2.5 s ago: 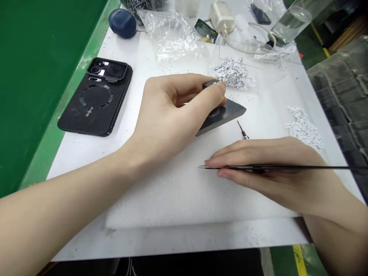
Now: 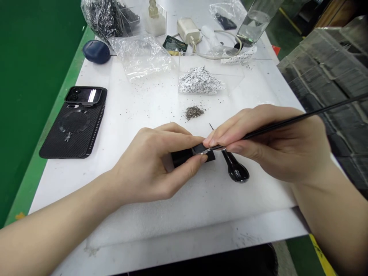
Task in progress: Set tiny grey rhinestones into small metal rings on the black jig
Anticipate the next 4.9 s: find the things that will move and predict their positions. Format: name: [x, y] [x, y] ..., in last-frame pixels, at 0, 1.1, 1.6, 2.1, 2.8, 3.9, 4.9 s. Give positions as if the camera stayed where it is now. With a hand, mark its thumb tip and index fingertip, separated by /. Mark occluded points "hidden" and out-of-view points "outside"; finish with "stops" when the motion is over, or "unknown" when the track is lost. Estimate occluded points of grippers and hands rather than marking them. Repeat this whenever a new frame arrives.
black tweezers: [279, 125] [252, 104] [247, 110] [248, 109] [294, 117] [287, 116] [291, 115]
left hand: [203, 159]/[217, 166] [199, 156]/[213, 149] [199, 156]/[213, 148] [200, 156]/[214, 149] [201, 156]/[218, 159] [202, 157]/[215, 158] [201, 157]/[214, 157]
right hand: [218, 149]/[219, 150] [209, 114]/[204, 112] [206, 117]/[200, 115] [206, 117]/[200, 115] [225, 146]/[222, 148] [226, 144]/[222, 148] [223, 148]/[220, 149]

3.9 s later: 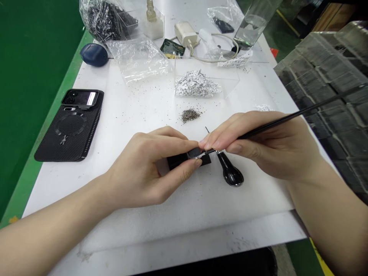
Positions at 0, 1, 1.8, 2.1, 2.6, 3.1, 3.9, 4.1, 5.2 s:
black tweezers: [276, 123] [281, 122] [241, 114] [243, 111] [242, 114] [240, 116] [244, 112] [275, 106] [274, 130]
left hand: [196, 162]/[210, 162] [196, 161]/[208, 162] [195, 160]/[208, 155] [195, 161]/[210, 154] [196, 160]/[212, 156] [196, 162]/[210, 156] [197, 161]/[210, 154] [196, 160]/[212, 154] [196, 160]/[209, 166]
right hand: [219, 149]/[215, 154] [217, 153]/[213, 154] [202, 121]/[195, 120] [203, 120]/[197, 118] [203, 121]/[196, 119] [202, 122]/[195, 119] [203, 118]/[198, 117] [230, 116]/[224, 123] [216, 153]/[213, 153]

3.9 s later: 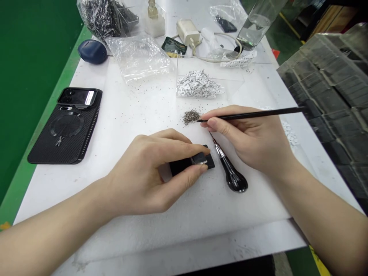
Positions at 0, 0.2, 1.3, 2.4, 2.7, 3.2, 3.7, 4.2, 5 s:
black tweezers: [251, 115] [288, 112] [284, 133] [283, 130] [284, 127] [283, 123] [288, 100] [243, 125] [288, 116]
left hand: [201, 166]/[214, 159] [200, 165]/[216, 159] [200, 165]/[213, 171] [199, 166]/[214, 168] [200, 167]/[218, 169] [201, 167]/[219, 168] [199, 166]/[211, 158] stops
right hand: [206, 121]/[202, 120] [239, 120]/[233, 128] [222, 159]/[220, 160] [225, 161]/[221, 162] [225, 159]/[223, 162] [222, 157]/[222, 160] [235, 108]/[233, 112] [205, 122]/[199, 119] [238, 138]/[233, 142]

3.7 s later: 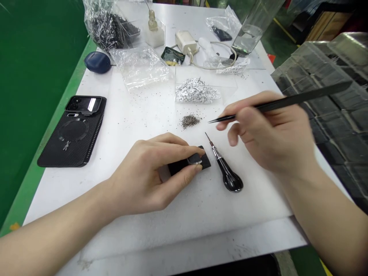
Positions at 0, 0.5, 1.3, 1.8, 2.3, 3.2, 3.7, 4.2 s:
black tweezers: [279, 103] [238, 123] [275, 116] [272, 132] [267, 134] [270, 142] [242, 158] [242, 158]
black rectangular jig: [189, 163] [189, 168] [189, 166] [189, 164] [190, 165] [189, 164] [188, 160] [209, 236]
black bulb-handled awl: [227, 171] [227, 171] [227, 171] [227, 171] [227, 171] [227, 171] [227, 171] [237, 167]
small dark workpiece with metal rings: [194, 159] [194, 160] [194, 160] [194, 160] [194, 160] [194, 160] [198, 166] outside
left hand: [195, 167]/[207, 160] [193, 165]/[209, 157] [194, 167]/[208, 158] [196, 168]/[208, 161] [196, 167]/[208, 169] [197, 168]/[213, 168] [201, 176]/[213, 168] outside
right hand: [225, 114]/[223, 118] [201, 127]/[195, 124] [228, 141]/[222, 144] [218, 158]/[211, 161] [217, 157]/[211, 160] [220, 163]/[215, 166] [239, 131]/[219, 131] [232, 159]/[227, 151]

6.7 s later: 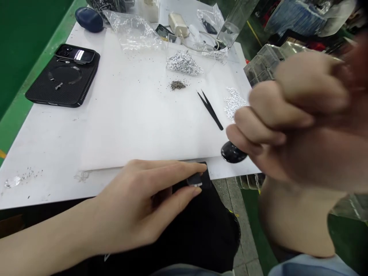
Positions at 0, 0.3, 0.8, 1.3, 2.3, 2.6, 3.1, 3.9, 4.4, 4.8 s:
black rectangular jig: [193, 180] [179, 124] [178, 123] [181, 119] stops
black bulb-handled awl: [235, 150] [207, 123] [204, 125] stops
small dark workpiece with metal rings: [195, 181] [179, 110] [183, 110] [188, 17] hidden hidden hidden hidden hidden hidden
tiny white insert: hidden hidden hidden hidden [191, 92] [190, 89] [191, 85] [183, 101] [188, 118] [187, 119]
left hand: [195, 188]/[211, 172] [185, 120]/[190, 113] [183, 113]/[186, 115] [196, 21]/[194, 23] [183, 118]/[190, 109] [186, 114]/[194, 108] [186, 115]/[193, 108] [184, 114]/[193, 112] [186, 122]/[201, 118] [185, 120]/[196, 118]
right hand: [262, 64]/[316, 115] [195, 94]/[201, 117] [210, 73]/[218, 94] [223, 98]/[213, 97] [187, 94]/[191, 86] [190, 93]/[192, 62] [192, 91]/[200, 56] [189, 102]/[185, 77] [196, 100]/[191, 84] [209, 106]/[199, 96]

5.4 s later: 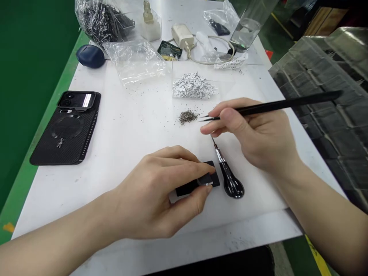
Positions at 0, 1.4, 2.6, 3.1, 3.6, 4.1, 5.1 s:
black tweezers: [270, 107] [242, 128] [271, 128] [269, 131] [272, 127] [279, 136] [242, 113]
black rectangular jig: [195, 181] [197, 179] [190, 168] [191, 167] stops
small dark workpiece with metal rings: [205, 180] [204, 180] [196, 161] stops
tiny white insert: [209, 184] [207, 185] [199, 165] stops
left hand: [207, 185]/[225, 180] [202, 184]/[225, 175] [197, 168]/[212, 166] [197, 168]/[214, 166] [198, 168]/[211, 163] [198, 169]/[213, 167] [198, 167]/[214, 157]
right hand: [213, 113]/[211, 115] [198, 139]/[195, 140] [218, 157]/[218, 158] [215, 157]/[218, 158] [216, 157]/[216, 154] [215, 165]/[218, 167] [200, 121]/[199, 122]

